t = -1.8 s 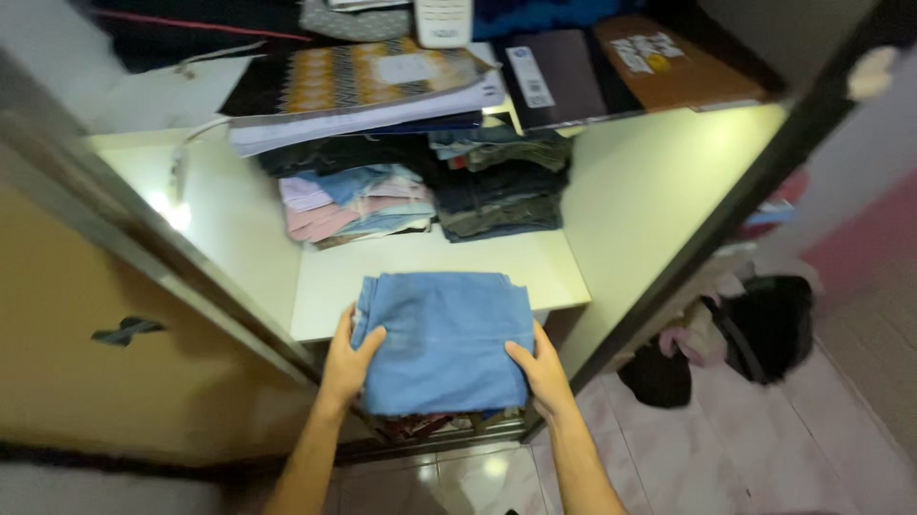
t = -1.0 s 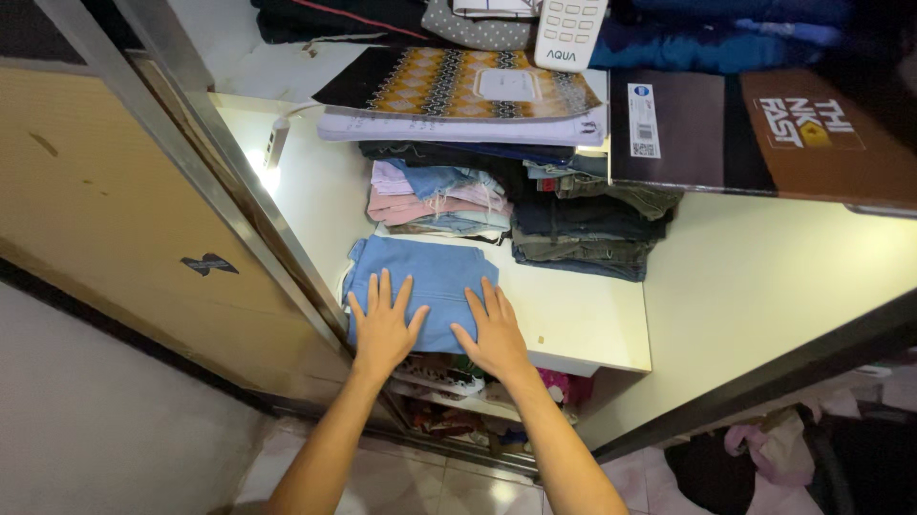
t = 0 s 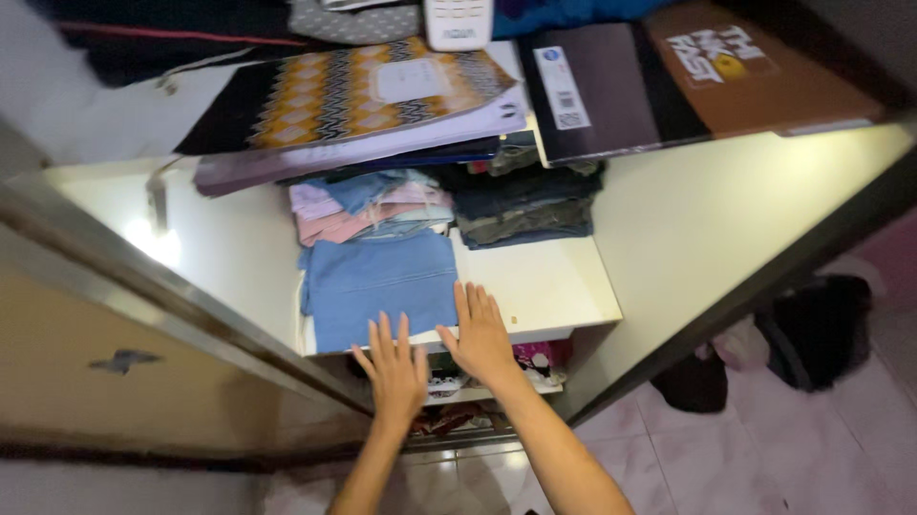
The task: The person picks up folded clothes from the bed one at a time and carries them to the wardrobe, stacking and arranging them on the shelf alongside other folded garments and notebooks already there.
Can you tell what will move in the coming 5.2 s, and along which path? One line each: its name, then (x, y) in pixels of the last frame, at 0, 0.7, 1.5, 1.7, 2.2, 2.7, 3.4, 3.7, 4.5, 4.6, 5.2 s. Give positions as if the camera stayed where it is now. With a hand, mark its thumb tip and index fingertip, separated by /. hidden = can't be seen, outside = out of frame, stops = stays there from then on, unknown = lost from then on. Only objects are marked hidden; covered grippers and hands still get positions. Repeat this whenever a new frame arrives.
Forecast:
left hand: (423, 349)/(400, 315) (577, 479)/(611, 451) outside outside outside outside outside outside outside outside outside
right hand: (438, 326)/(460, 280) outside/(669, 505) outside outside outside outside outside outside outside outside outside

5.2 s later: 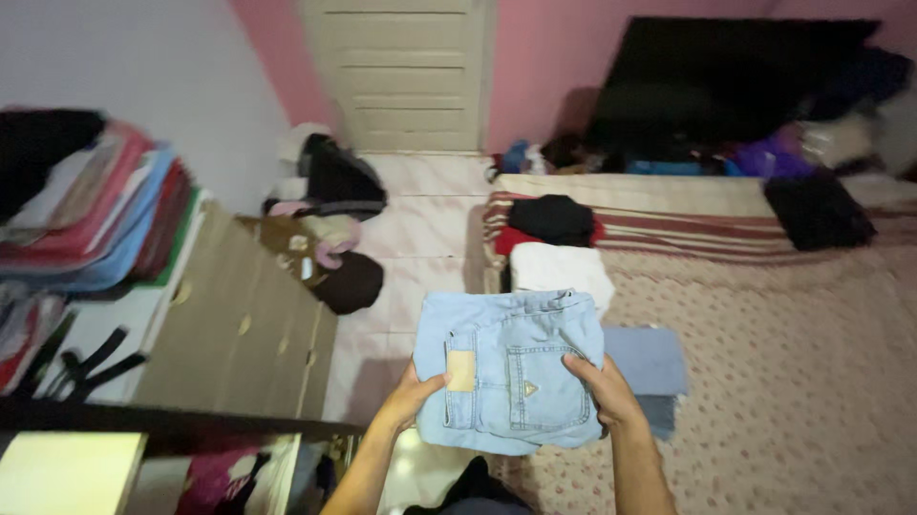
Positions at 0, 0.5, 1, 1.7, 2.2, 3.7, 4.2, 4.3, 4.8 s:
pale denim shorts with tan patch: (509, 372) (390, 438) outside outside outside outside stops
left hand: (454, 372)/(447, 340) outside/(276, 474) outside outside outside outside (388, 438)/(387, 406) (417, 426)/(419, 394) (533, 403)/(545, 376)
right hand: (567, 359)/(560, 343) (423, 403)/(412, 390) outside outside outside outside/(203, 488) (437, 411)/(442, 370) (471, 404)/(480, 368) (594, 425)/(613, 396)

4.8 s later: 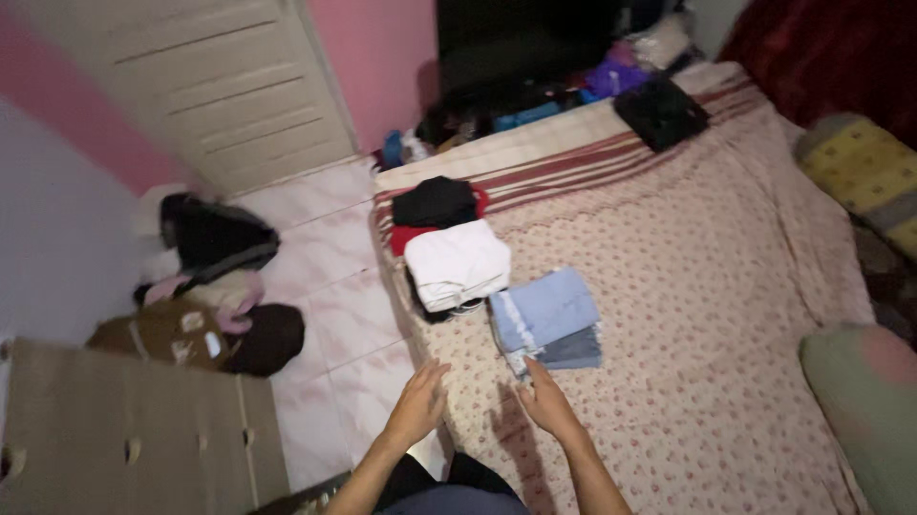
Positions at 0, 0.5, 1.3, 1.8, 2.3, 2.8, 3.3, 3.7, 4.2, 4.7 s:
light-blue denim garment with frayed hem: (545, 310) (545, 310) (542, 308) (543, 321) (528, 341) (458, 326) (359, 351) (270, 474) outside outside
left hand: (447, 390)/(450, 360) (486, 342)/(488, 321) (530, 290)/(523, 284) (521, 296)/(512, 284) (485, 334)/(493, 321) (399, 325)/(399, 310) (282, 410)/(281, 383) outside outside outside
right hand: (515, 382)/(523, 348) (568, 327)/(591, 304) (568, 278)/(602, 274) (575, 298)/(570, 297) (593, 334)/(581, 325) (521, 333)/(509, 310) (407, 330)/(400, 317) (311, 423)/(303, 411) outside outside

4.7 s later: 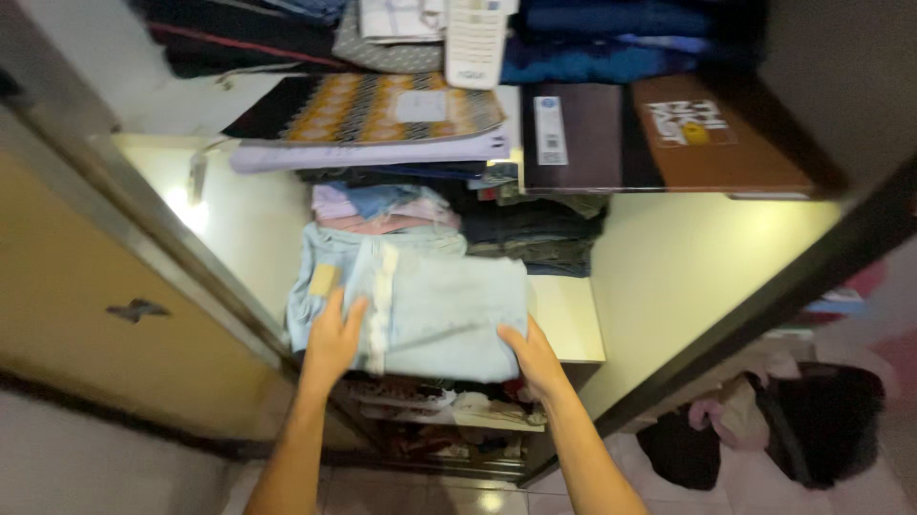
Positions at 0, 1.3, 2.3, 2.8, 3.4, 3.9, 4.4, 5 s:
light-blue denim garment with frayed hem: (437, 313) (385, 284) (389, 277) stops
left hand: (363, 303)/(351, 296) (366, 274)/(346, 245) outside outside outside outside outside outside
right hand: (500, 326)/(497, 305) (429, 286)/(432, 254) outside outside outside outside outside outside

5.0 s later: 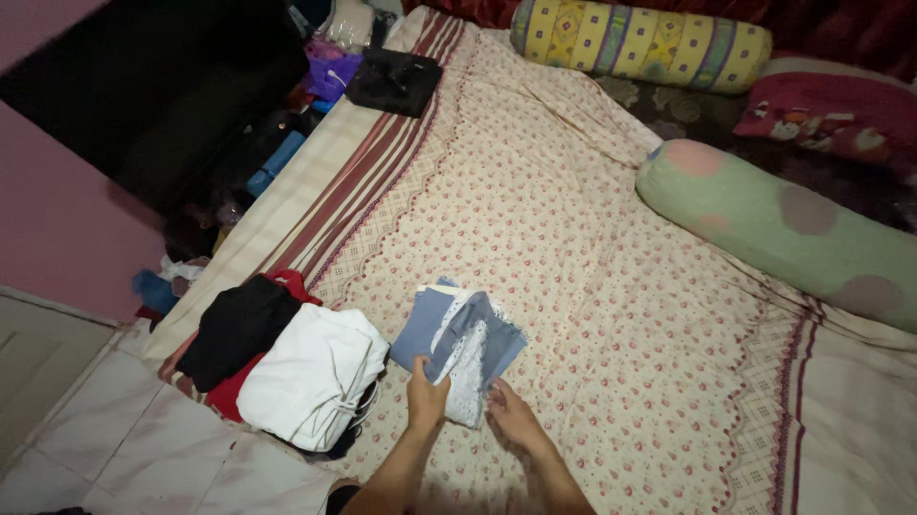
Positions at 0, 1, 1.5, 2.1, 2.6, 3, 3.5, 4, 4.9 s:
denim shorts with white lace: (470, 355) (436, 410) (404, 491) outside outside outside outside hidden hidden
left hand: (450, 363)/(432, 347) (353, 415)/(350, 366) outside/(254, 503) outside outside outside unknown
right hand: (478, 391)/(479, 358) (471, 415)/(419, 404) (451, 408)/(430, 407) outside outside outside outside unknown

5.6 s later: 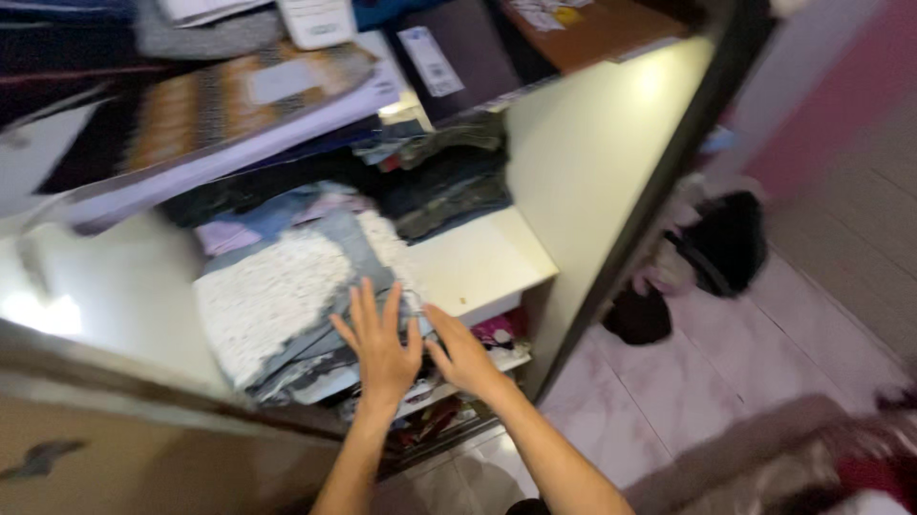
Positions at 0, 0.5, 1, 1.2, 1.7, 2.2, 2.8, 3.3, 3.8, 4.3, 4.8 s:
left hand: (412, 321)/(395, 286) (594, 429)/(620, 407) outside outside outside outside outside outside outside outside outside
right hand: (428, 341)/(425, 303) (637, 465)/(641, 437) outside outside outside outside outside outside outside outside outside

